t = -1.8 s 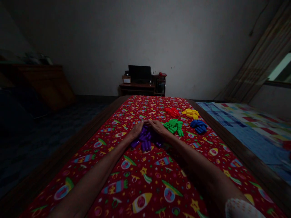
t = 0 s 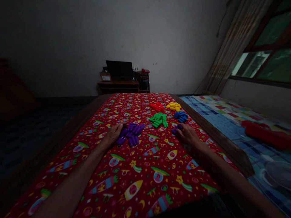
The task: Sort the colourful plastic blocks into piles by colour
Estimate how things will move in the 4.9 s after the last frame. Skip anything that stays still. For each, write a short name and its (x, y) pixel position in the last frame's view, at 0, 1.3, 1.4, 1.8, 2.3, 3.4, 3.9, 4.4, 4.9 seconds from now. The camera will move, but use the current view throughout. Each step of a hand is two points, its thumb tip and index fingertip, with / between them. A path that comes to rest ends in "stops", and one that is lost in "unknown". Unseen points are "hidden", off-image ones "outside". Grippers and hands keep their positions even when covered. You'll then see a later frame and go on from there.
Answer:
handful of purple plastic blocks: (140, 129) (140, 129) (140, 129) (140, 129) (134, 127) (156, 132) (156, 133) (174, 124) (178, 126)
right hand: (177, 130)/(177, 128) (171, 124)/(172, 122) (174, 125)/(175, 124) (174, 115)/(180, 123) (137, 133)/(131, 128) (166, 131)/(162, 130) (158, 137)/(155, 137) (178, 123)/(173, 125) (151, 128)/(147, 127)

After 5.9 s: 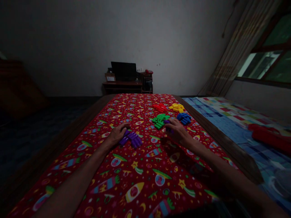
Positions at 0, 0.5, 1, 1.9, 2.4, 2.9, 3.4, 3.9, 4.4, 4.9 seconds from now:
handful of purple plastic blocks: (168, 124) (182, 128) (182, 130) hidden hidden hidden hidden hidden hidden hidden
handful of purple plastic blocks: (136, 142) (136, 142) (136, 140) (181, 129) (181, 136) (181, 136) hidden hidden hidden hidden
handful of purple plastic blocks: (129, 135) (129, 135) (129, 135) (129, 135) (129, 135) (128, 136) (180, 125) (181, 129) hidden hidden
handful of purple plastic blocks: (123, 141) (123, 141) (123, 141) (123, 141) (123, 141) (123, 141) (123, 141) (123, 141) (123, 140) (135, 147)
left hand: (127, 128)/(130, 125) (127, 128)/(130, 125) (126, 128)/(130, 124) (127, 128)/(130, 125) (127, 128)/(130, 125) (125, 127)/(129, 123) (127, 128)/(130, 124) (126, 127)/(129, 123) (117, 124)/(120, 121) (127, 129)/(130, 128)
right hand: (166, 131)/(163, 128) (180, 135)/(179, 127) (138, 142)/(137, 138) (183, 127)/(179, 128) (172, 125)/(170, 128) (132, 142)/(127, 136) (181, 128)/(182, 128) (147, 137)/(146, 136) (123, 144)/(121, 143) (135, 146)/(134, 146)

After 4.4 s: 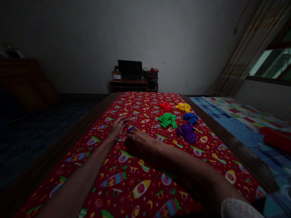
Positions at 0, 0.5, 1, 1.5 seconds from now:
handful of purple plastic blocks: (129, 137) (141, 144) (183, 127) hidden
purple plastic block: (130, 129) (134, 133) (132, 129) (157, 134)
left hand: (124, 121)/(126, 119) (134, 127)/(136, 126) (138, 129)/(138, 127) (162, 135)/(161, 127)
right hand: (130, 141)/(127, 140) (141, 143)/(140, 144) (187, 126)/(179, 122) (174, 131)/(169, 129)

